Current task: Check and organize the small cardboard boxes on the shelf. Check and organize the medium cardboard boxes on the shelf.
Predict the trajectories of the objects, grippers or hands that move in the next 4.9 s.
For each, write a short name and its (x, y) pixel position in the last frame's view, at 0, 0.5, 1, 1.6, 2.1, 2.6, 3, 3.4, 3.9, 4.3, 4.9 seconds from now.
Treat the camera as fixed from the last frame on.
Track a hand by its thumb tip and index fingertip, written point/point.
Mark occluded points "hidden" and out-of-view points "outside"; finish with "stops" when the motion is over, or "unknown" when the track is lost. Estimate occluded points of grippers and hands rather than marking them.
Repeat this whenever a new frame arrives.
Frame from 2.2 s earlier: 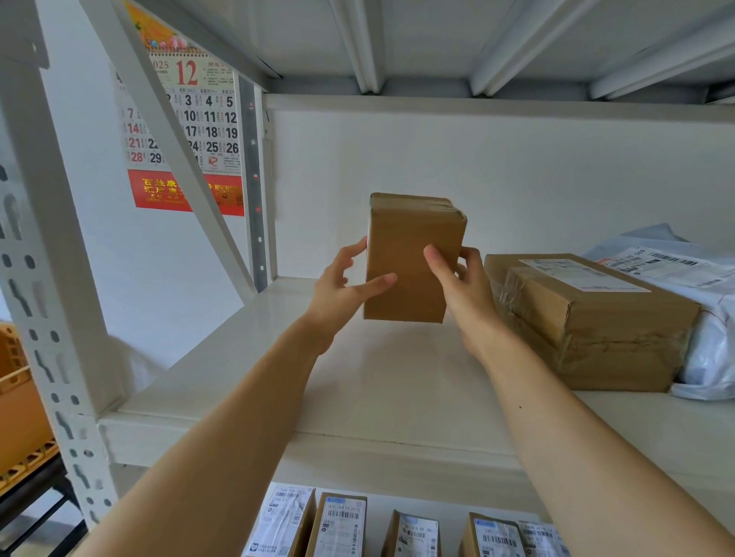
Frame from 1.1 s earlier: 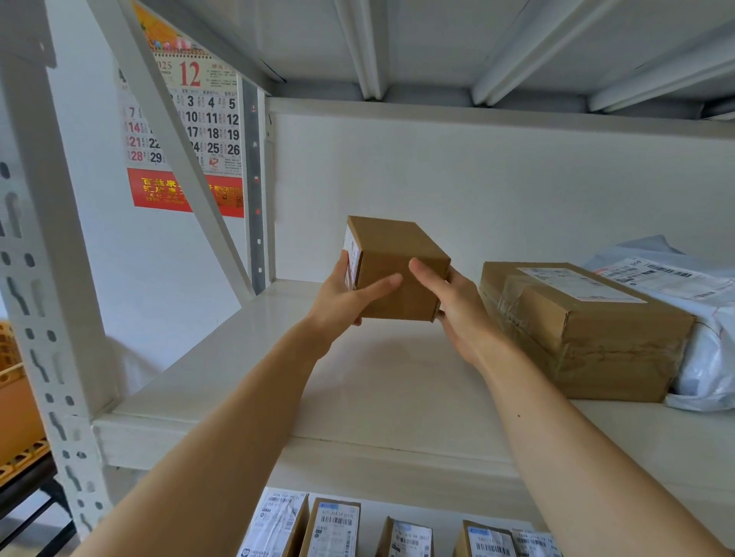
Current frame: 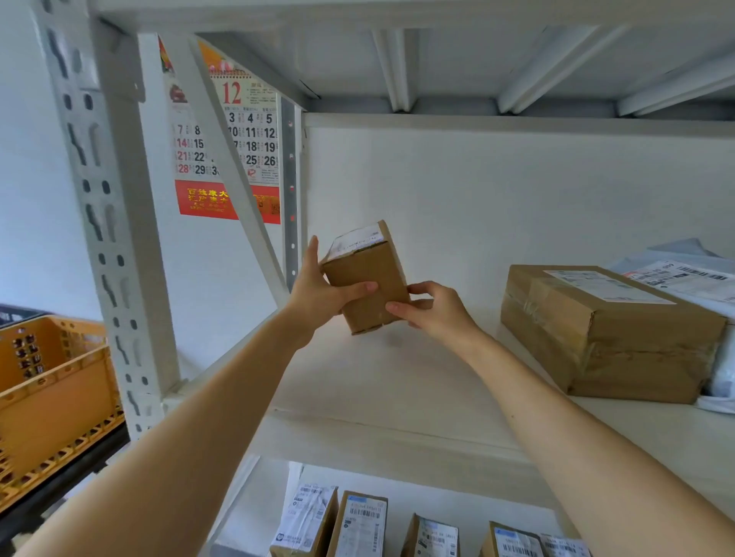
small cardboard box: (365, 278) (321, 289) (314, 295) stops
medium taped cardboard box: (609, 331) (609, 331) (609, 331) (609, 331) (635, 334) (562, 311) (521, 276) (523, 261) (527, 251) (536, 249) (535, 254)
left hand: (375, 286)/(318, 237) (311, 300)/(301, 260) (317, 264)/(290, 223) (499, 221)/(468, 212) (561, 278)/(525, 308) (506, 277)/(497, 304) (479, 266)/(470, 272) (467, 260)/(464, 264) (483, 270)/(452, 260) (471, 261)/(478, 258) (495, 261)/(485, 270)
right hand: (384, 305)/(404, 290) (328, 324)/(340, 330) (337, 309)/(355, 296) (542, 255)/(546, 244) (650, 292)/(627, 286) (571, 283)/(559, 283) (536, 274)/(531, 263) (549, 272)/(551, 250) (552, 270)/(549, 250) (542, 266)/(535, 251) (557, 258)/(523, 268)

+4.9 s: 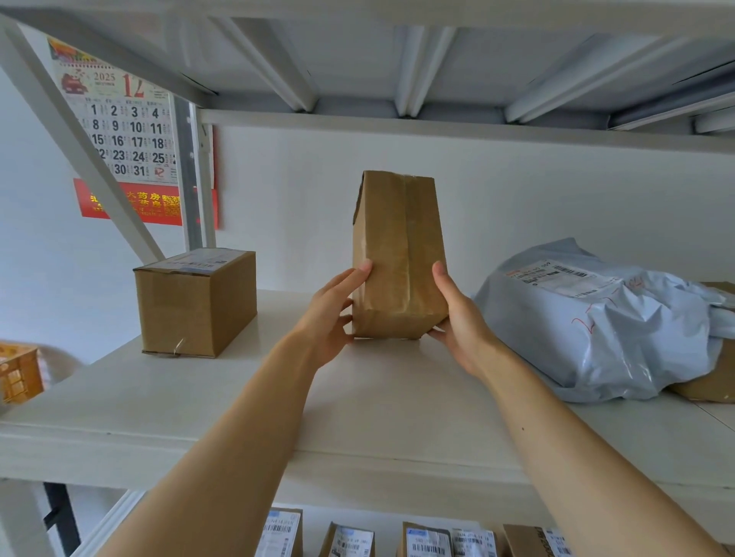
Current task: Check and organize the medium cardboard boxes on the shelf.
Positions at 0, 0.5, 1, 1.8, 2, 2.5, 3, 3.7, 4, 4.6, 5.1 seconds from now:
medium taped cardboard box: (399, 255) (388, 252) (399, 256) (414, 258) (412, 262) (418, 246) (417, 261) (416, 255) (412, 262) (419, 270) (396, 274)
left hand: (374, 262)/(372, 272) (359, 283)/(344, 287) (352, 272)/(346, 280) (360, 269)/(368, 244) (366, 261)/(364, 239) (350, 286)/(354, 253) (376, 296)/(368, 251) (368, 279)/(371, 247) (362, 276)/(380, 250) (353, 275)/(365, 263) (351, 247)/(364, 284)
right hand: (430, 258)/(417, 268) (448, 268)/(448, 242) (417, 274)/(428, 267) (457, 266)/(440, 271) (472, 261)/(437, 272) (437, 303)/(438, 265) (446, 263)/(452, 264) (469, 263)/(451, 274) (467, 273)/(449, 284) (485, 260)/(455, 272) (453, 266)/(430, 261)

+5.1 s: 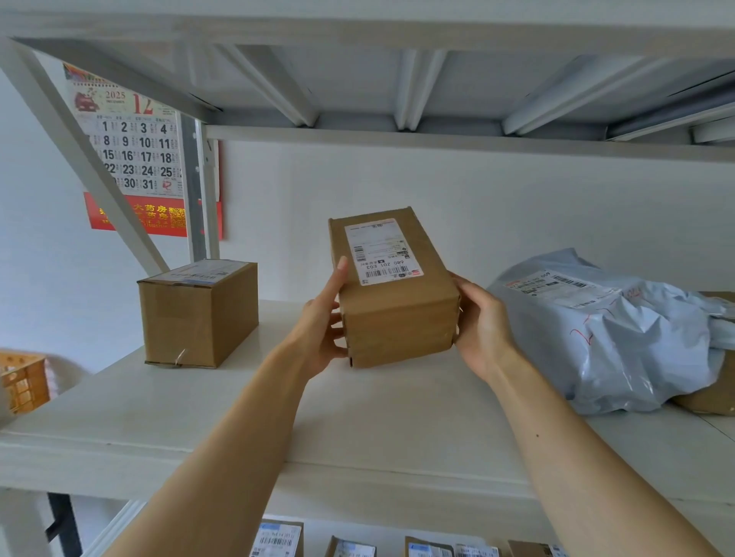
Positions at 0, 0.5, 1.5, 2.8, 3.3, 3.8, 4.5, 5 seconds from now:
medium taped cardboard box: (394, 286) (398, 278) (395, 269) (404, 274) (396, 290) stops
left hand: (350, 259)/(363, 294) (392, 296)/(359, 269) (377, 277)/(361, 265) (384, 279)/(336, 262) (384, 290)/(345, 285) (394, 307)/(367, 278) (370, 279)/(358, 284) (382, 305)/(373, 286)
right hand: (451, 277)/(429, 272) (416, 282)/(428, 271) (417, 267)/(431, 244) (430, 271)/(442, 266) (409, 282)/(432, 259) (401, 302)/(436, 266) (423, 293)/(450, 275) (386, 313)/(415, 277)

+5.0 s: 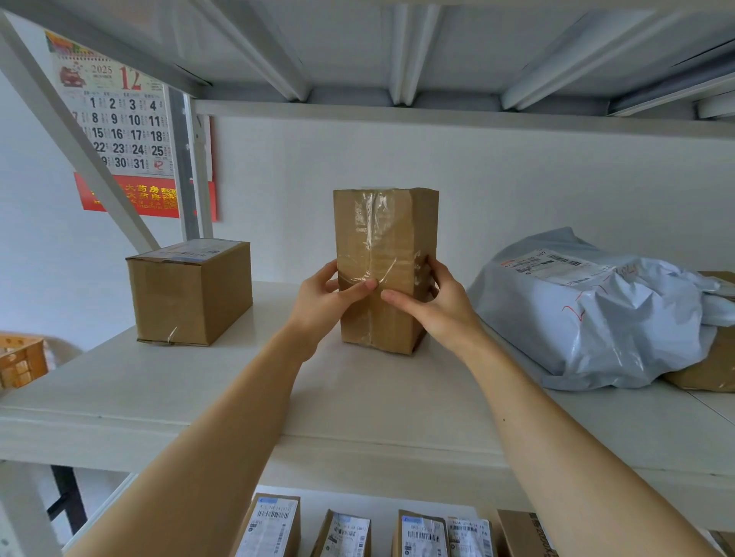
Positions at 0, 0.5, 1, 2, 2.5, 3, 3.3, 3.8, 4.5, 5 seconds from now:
medium taped cardboard box: (386, 269) (387, 268) (397, 264) (409, 250) (383, 263) (391, 267) (390, 252) (390, 229) (394, 250) (381, 239)
left hand: (374, 283)/(365, 265) (382, 283)/(358, 257) (355, 289)/(365, 257) (379, 262)/(360, 244) (365, 253)/(359, 251) (382, 280)/(358, 260) (389, 284)/(356, 243) (358, 256)/(358, 248) (325, 207)/(353, 249) (355, 204)/(352, 217)
right hand: (379, 291)/(409, 256) (387, 288)/(403, 259) (380, 281)/(445, 240) (416, 258)/(444, 259) (429, 228)/(408, 250) (395, 280)/(423, 259) (422, 234)/(418, 247) (425, 276)/(440, 239) (456, 214)/(428, 246) (424, 169)/(411, 220)

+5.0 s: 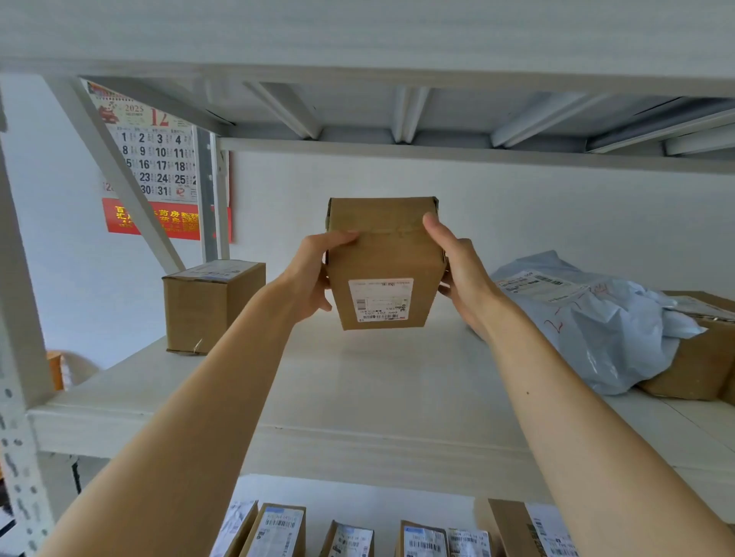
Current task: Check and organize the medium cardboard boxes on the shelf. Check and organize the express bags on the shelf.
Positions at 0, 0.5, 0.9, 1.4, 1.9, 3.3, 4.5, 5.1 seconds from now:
medium taped cardboard box: (385, 262) (379, 271) (370, 245) (356, 261) (318, 311) (305, 325) stops
gray plastic express bag: (591, 322) (591, 322) (591, 322) (591, 322) (591, 322) (571, 329) (591, 331) (525, 303)
left hand: (363, 231)/(359, 242) (371, 230)/(337, 252) (285, 183)/(314, 206) (316, 251)/(317, 250) (299, 287)/(296, 288) (529, 291)/(492, 304) (564, 309)/(525, 322) (507, 267)/(495, 292)
right hand: (421, 204)/(410, 244) (385, 240)/(414, 257) (398, 254)/(409, 224) (398, 237)/(388, 257) (365, 283)/(364, 299) (573, 289)/(567, 284) (612, 302)/(639, 291) (550, 281)/(554, 259)

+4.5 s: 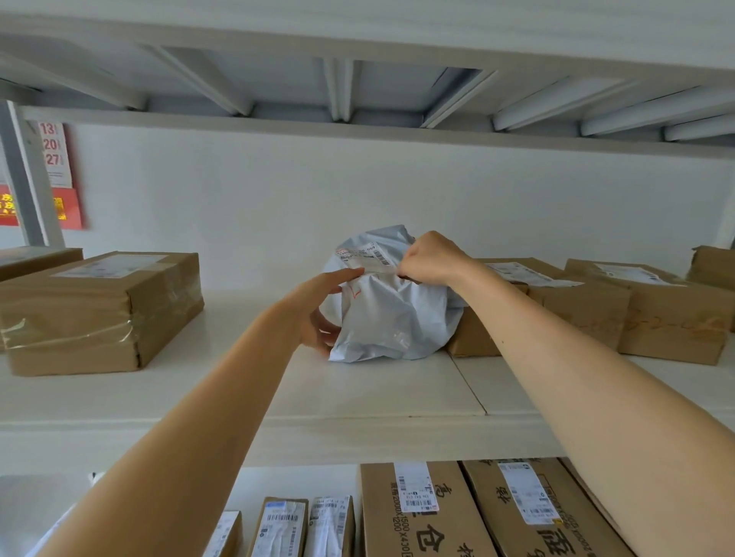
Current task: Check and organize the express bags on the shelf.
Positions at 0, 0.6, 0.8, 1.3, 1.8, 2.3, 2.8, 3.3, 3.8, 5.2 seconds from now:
gray plastic express bag: (388, 299) (320, 275) (309, 268) (315, 248) (312, 223) (321, 236) (292, 229) (302, 232) (323, 230) (305, 233)
left hand: (368, 279)/(349, 295) (308, 241)/(316, 266) (296, 236)/(312, 260) (305, 255)/(266, 238) (303, 303)/(278, 244) (306, 298)/(270, 239) (286, 243)/(254, 246) (289, 240)/(276, 258) (288, 268)/(293, 280) (286, 291)/(285, 235)
right hand: (407, 270)/(418, 258) (349, 253)/(365, 231) (345, 248)/(353, 238) (346, 255)/(352, 247) (342, 279)/(354, 247) (391, 262)/(384, 245) (344, 260)/(364, 249) (304, 270)/(344, 247) (378, 235)/(352, 244) (346, 245)/(364, 246)

